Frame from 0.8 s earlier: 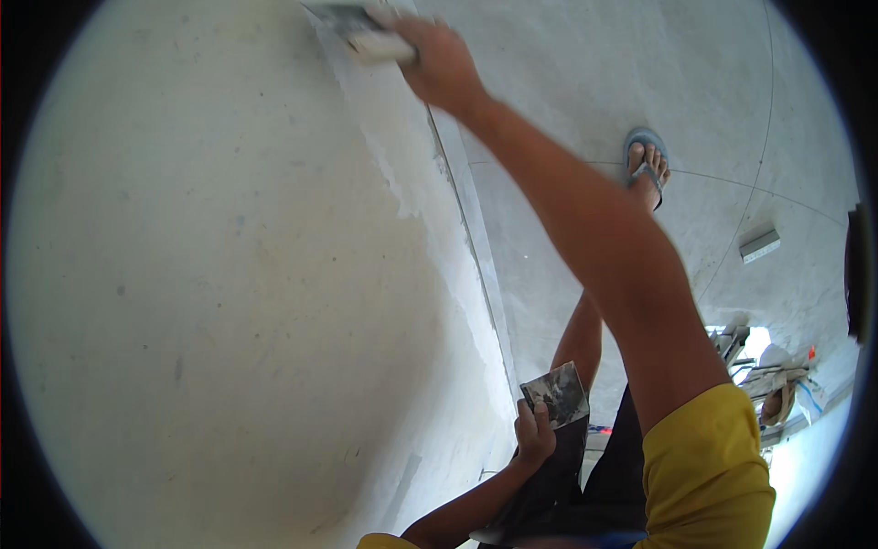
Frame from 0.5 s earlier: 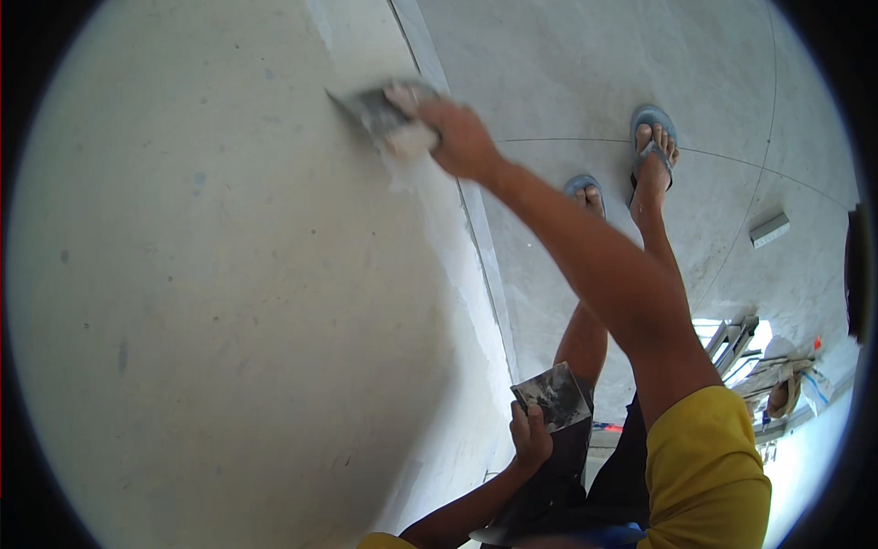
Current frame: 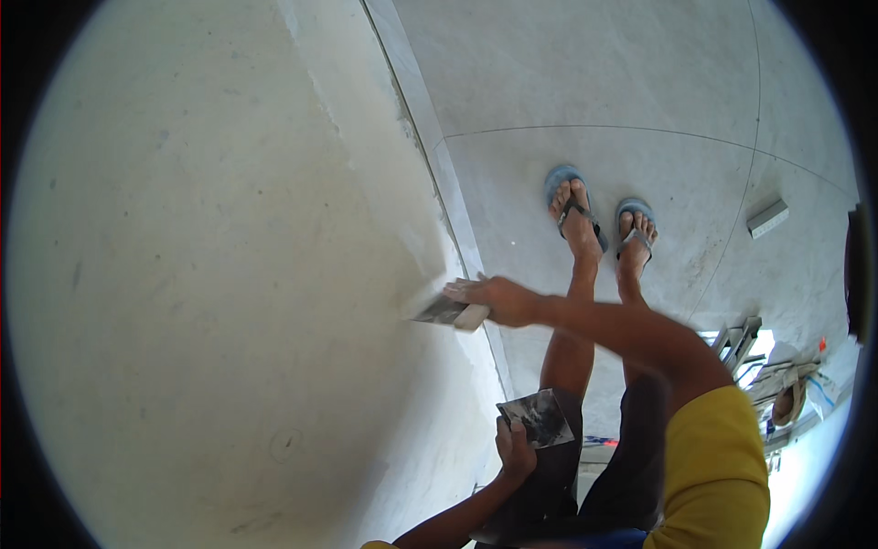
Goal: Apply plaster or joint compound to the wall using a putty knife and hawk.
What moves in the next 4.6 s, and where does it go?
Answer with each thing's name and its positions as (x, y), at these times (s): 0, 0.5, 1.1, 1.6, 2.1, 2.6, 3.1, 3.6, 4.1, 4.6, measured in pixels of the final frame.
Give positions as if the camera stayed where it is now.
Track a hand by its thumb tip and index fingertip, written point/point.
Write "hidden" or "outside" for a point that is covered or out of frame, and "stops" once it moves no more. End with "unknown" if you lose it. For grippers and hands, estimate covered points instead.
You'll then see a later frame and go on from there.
wide plastering scraper with wooden handle: (451, 307) (339, 108) (453, 348) (398, 359) (417, 244) (461, 367) (528, 409) (540, 421) (458, 333) hidden
small metal putty knife: (536, 420) (564, 424) (565, 440) (545, 448) (567, 442) (556, 448) (497, 379) (511, 436) (547, 449) (545, 445)
left hand: (515, 419)/(522, 414) (559, 434)/(546, 431) (560, 444)/(553, 436) (550, 444)/(544, 439) (561, 448)/(553, 446) (558, 449)/(552, 447) (503, 396)/(511, 382) (510, 441)/(494, 435) (542, 459)/(539, 454) (539, 455)/(537, 451)
right hand: (481, 303)/(447, 287) (374, 111)/(357, 91) (477, 356)/(456, 335) (431, 376)/(418, 342) (447, 255)/(424, 243) (478, 373)/(459, 362) (546, 413)/(520, 416) (551, 411)/(541, 405) (465, 353)/(469, 333) (472, 319)/(461, 309)

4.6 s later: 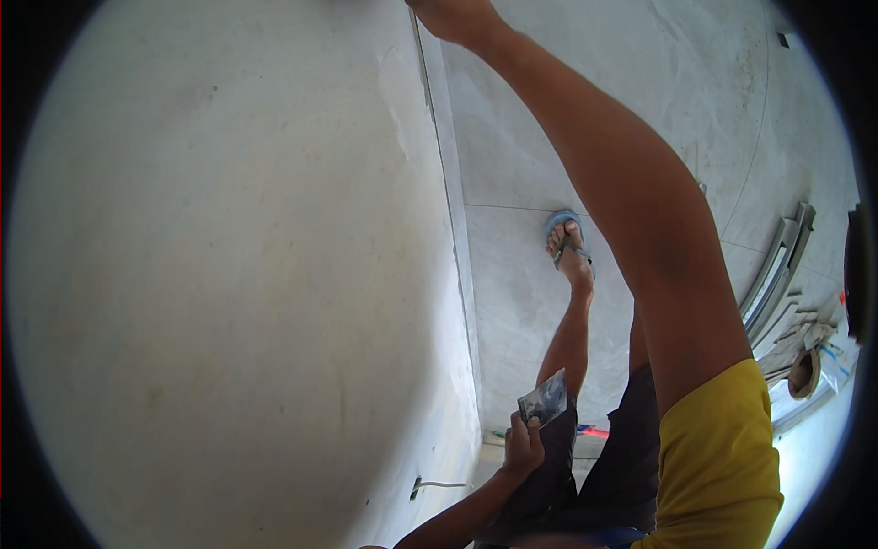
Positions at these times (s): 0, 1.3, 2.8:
wide plastering scraper with wooden handle: hidden (422, 256) outside
right hand: outside (435, 276)/(423, 232) outside

